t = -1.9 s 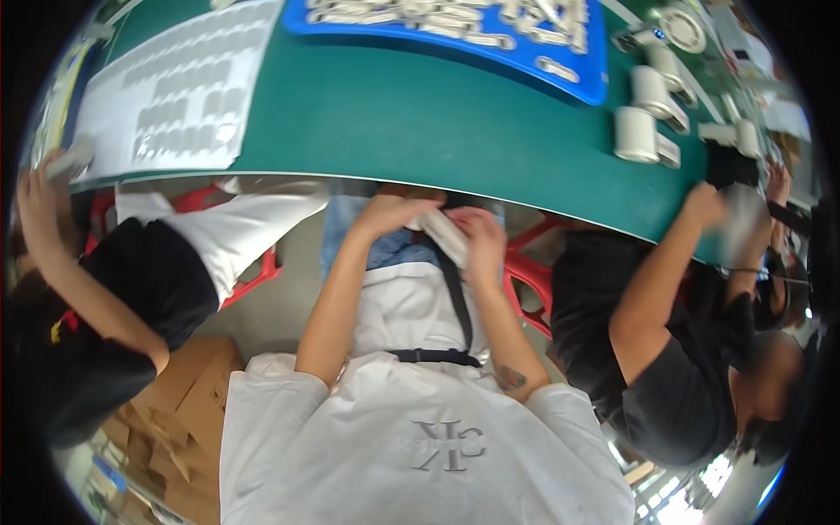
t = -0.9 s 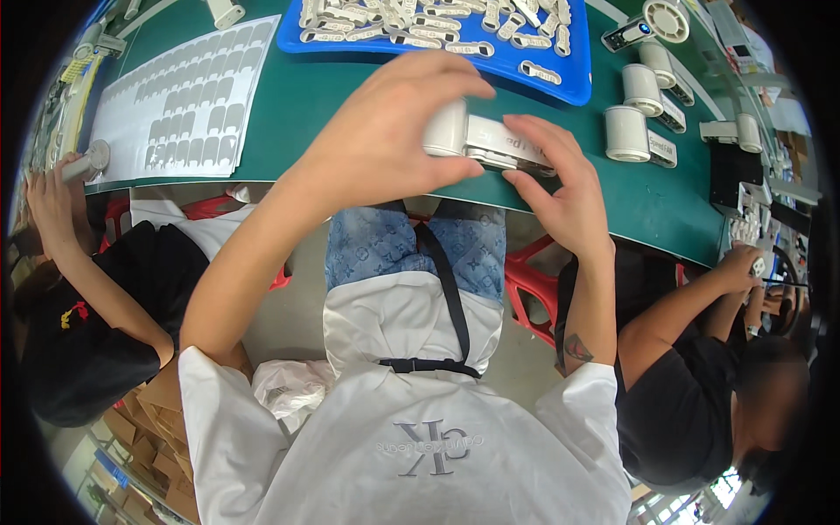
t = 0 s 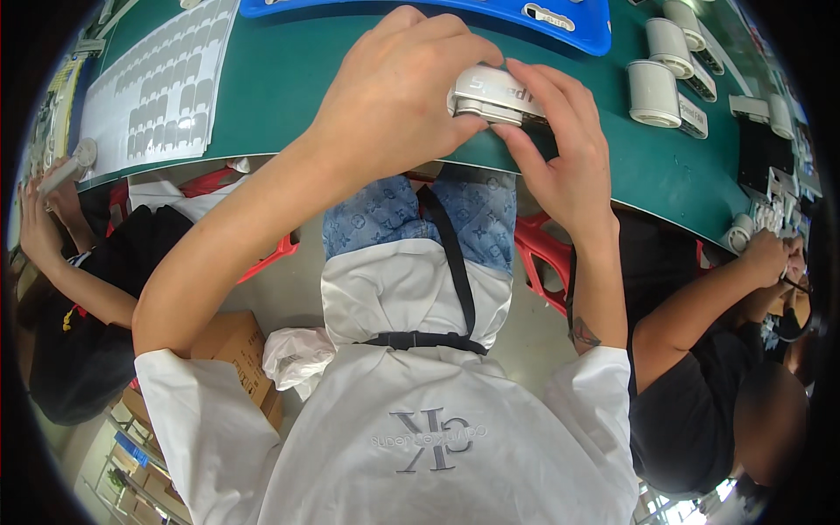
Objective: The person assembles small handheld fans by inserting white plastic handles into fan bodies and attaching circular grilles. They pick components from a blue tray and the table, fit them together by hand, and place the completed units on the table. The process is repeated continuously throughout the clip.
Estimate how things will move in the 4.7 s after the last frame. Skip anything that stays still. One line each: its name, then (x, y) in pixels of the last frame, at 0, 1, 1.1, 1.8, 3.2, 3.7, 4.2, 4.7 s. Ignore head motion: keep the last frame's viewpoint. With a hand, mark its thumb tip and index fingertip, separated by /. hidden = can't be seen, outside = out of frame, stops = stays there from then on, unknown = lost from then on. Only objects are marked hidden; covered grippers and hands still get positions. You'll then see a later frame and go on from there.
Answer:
white handheld fan: (483, 94) (478, 130) (470, 148) (479, 74) hidden (55, 184) stops
white handheld fan: (664, 100) (664, 100) (664, 100) (664, 100) (654, 110) (495, 127) (472, 83) (497, 61)
white oblong handle cover: hidden hidden hidden hidden hidden outside outside (568, 56)
left hand: (465, 113)/(491, 61) (489, 153)/(505, 40) (467, 94)/(474, 53) outside unknown
right hand: (504, 128)/(512, 67) (538, 188)/(534, 128) (520, 207)/(501, 140) (526, 154)/(494, 86) (666, 143)/(679, 103) (526, 136)/(528, 108) (542, 105)/(546, 74) (573, 95)/(564, 44)

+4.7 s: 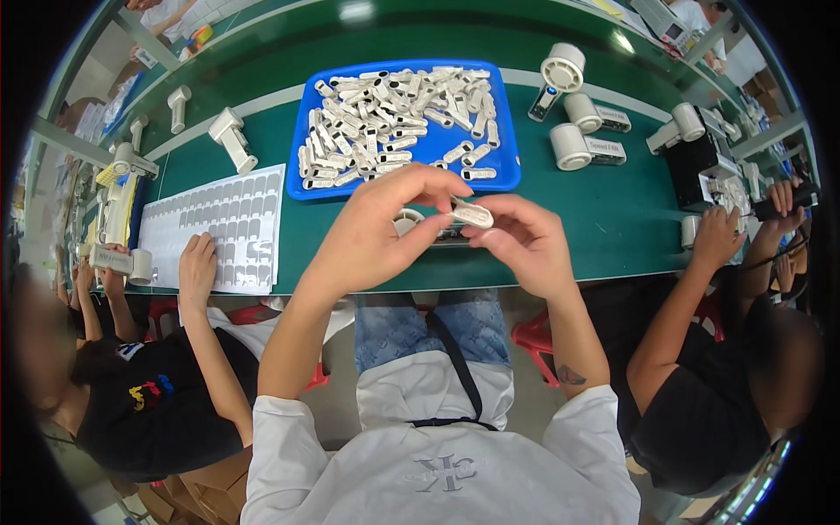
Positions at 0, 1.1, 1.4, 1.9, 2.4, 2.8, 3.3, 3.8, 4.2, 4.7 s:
white handheld fan: (433, 231) (432, 234) (431, 230) (432, 237) (439, 239) (441, 240) (442, 247) (454, 282) (453, 272) (451, 269)
white oblong handle cover: (470, 213) (487, 173) (484, 174) (479, 182) (459, 232) (455, 237) (456, 242) (460, 290) (458, 279) (458, 278)
left hand: (440, 225)/(458, 194) (412, 242)/(417, 213) (415, 235)/(417, 210) (423, 246)/(417, 222) (431, 250)/(439, 222) (433, 251)/(439, 225) (434, 257)/(439, 236) (440, 292)/(446, 270) (448, 281)/(449, 255) (462, 281)/(450, 249)
right hand: (480, 232)/(469, 204) (482, 192)/(483, 174) (482, 192)/(481, 173) (476, 200)/(476, 180) (471, 243)/(460, 220) (466, 247)/(460, 228) (463, 251)/(462, 232) (463, 298)/(456, 253) (462, 287)/(456, 246) (466, 282)/(460, 243)

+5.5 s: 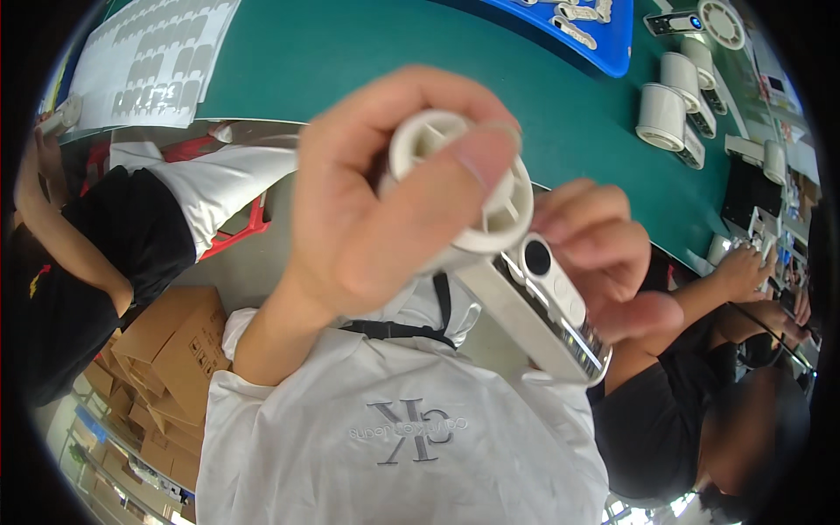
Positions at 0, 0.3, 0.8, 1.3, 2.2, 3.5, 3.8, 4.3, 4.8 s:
white handheld fan: (496, 243) (528, 307) (521, 325) (502, 116) (499, 91) (430, 189) (419, 180) (409, 185) (399, 173)
white oblong handle cover: (550, 280) (548, 341) (558, 237) (556, 150) (512, 109) hidden hidden hidden hidden
left hand: (468, 125)/(493, 120) (519, 198)/(552, 213) (523, 232)/(546, 241) (491, 135)/(523, 51) (493, 113)/(524, 70) (447, 157)/(437, 151) (440, 151)/(429, 145) (437, 145)/(426, 140) (434, 145)/(424, 139)
right hand: (685, 332)/(564, 256) (685, 443)/(584, 405) (647, 491)/(569, 416) (560, 170)/(549, 107) (523, 125)/(543, 81) (449, 199)/(454, 188) (434, 170)/(430, 168) (426, 170)/(422, 170) (423, 158)/(415, 165)

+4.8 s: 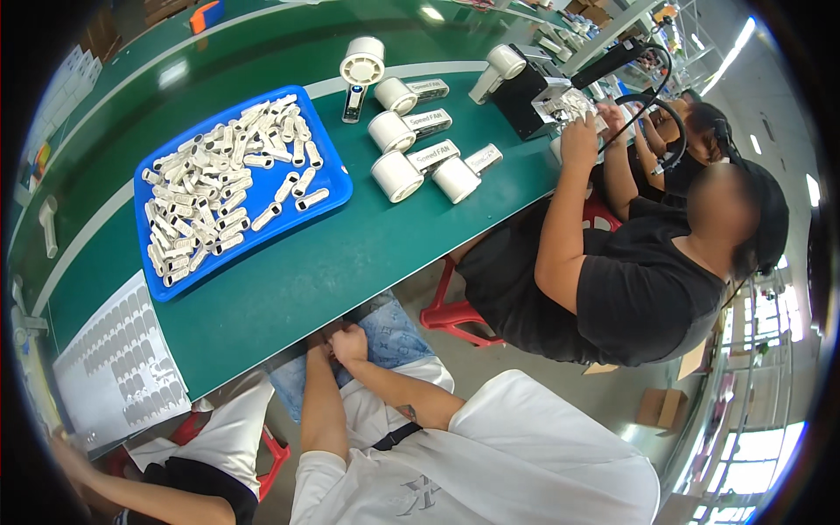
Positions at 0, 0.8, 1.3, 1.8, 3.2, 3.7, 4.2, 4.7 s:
white handheld fan: (329, 344) (335, 344) (329, 354) (271, 355) (283, 300) (269, 324) (145, 362) (133, 357)
white oblong handle cover: hidden hidden hidden (304, 327) (312, 294) (288, 325) hidden hidden
left hand: (332, 307)/(324, 309) (328, 305)/(321, 307) (320, 341)/(312, 336) (299, 368)/(260, 334) (306, 310)/(288, 277) (302, 330)/(277, 291) (186, 342)/(154, 314) (145, 339)/(133, 297)
right hand: (332, 322)/(334, 329) (341, 322)/(335, 327) (351, 370)/(343, 354) (324, 341)/(294, 311) (329, 294)/(302, 264) (304, 327)/(274, 287) (314, 285)/(291, 255) (362, 265)/(346, 246)

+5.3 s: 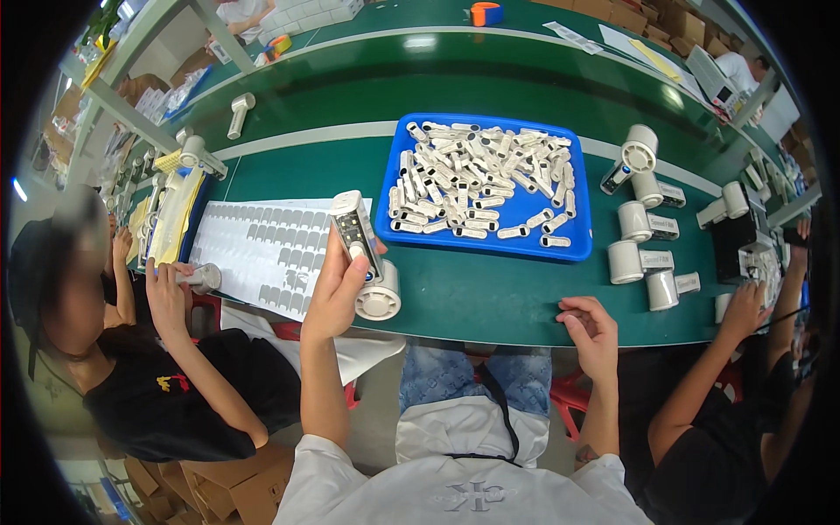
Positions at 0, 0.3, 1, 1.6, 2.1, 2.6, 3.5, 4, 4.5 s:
white handheld fan: (365, 259) (343, 238) (322, 153) (327, 152) (327, 152) (327, 152) (327, 152) (327, 152) hidden
white handheld fan: (669, 289) (669, 289) (668, 287) (519, 298) (545, 319) (545, 319) (517, 306) (520, 304) (505, 297)
white oblong handle cover: hidden hidden hidden (510, 219) (544, 251) (570, 320) (579, 295) (581, 289) (562, 285)
left hand: (366, 256)/(357, 211) (346, 216)/(330, 190) (328, 167)/(344, 150) (507, 233)/(512, 215) (534, 260)/(556, 240) (564, 328)/(587, 307) (484, 335)/(502, 299) (490, 328)/(502, 299) (488, 276)/(485, 268)
right hand: (566, 319)/(563, 302) (573, 321)/(572, 303) (645, 313)/(675, 271) (474, 327)/(500, 267) (579, 294)/(590, 261) (584, 321)/(570, 307) (578, 301)/(580, 292) (576, 297)/(582, 285) (563, 297)/(563, 275)

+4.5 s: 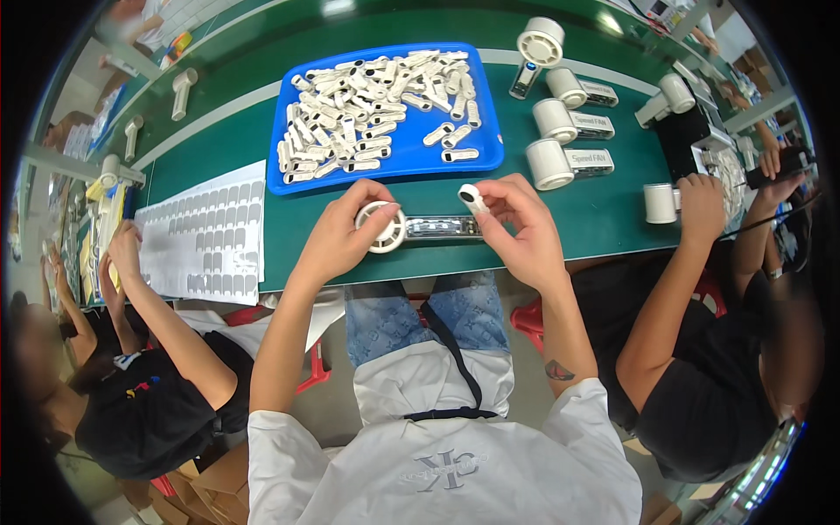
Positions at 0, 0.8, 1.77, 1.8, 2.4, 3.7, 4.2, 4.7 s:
white handheld fan: (413, 227) (413, 229) (434, 272) (433, 274) (428, 270) (225, 126) (205, 135) (205, 135)
white handheld fan: (667, 203) (667, 203) (667, 203) (667, 203) (667, 203) (619, 184) (523, 248) (405, 223)
white oblong handle cover: (474, 201) (442, 219) (456, 275) (455, 277) (441, 272) hidden hidden hidden
left hand: (389, 208)/(387, 201) (420, 238)/(423, 208) (427, 272)/(430, 253) (426, 272)/(430, 254) (434, 274)/(434, 249) (221, 141)/(217, 116) (393, 149)/(395, 133) (435, 150)/(428, 134)
right hand: (478, 215)/(473, 189) (454, 230)/(448, 210) (460, 280)/(446, 234) (460, 282)/(445, 237) (452, 277)/(439, 239) (601, 213)/(615, 165) (530, 273)/(518, 204) (396, 235)/(397, 196)

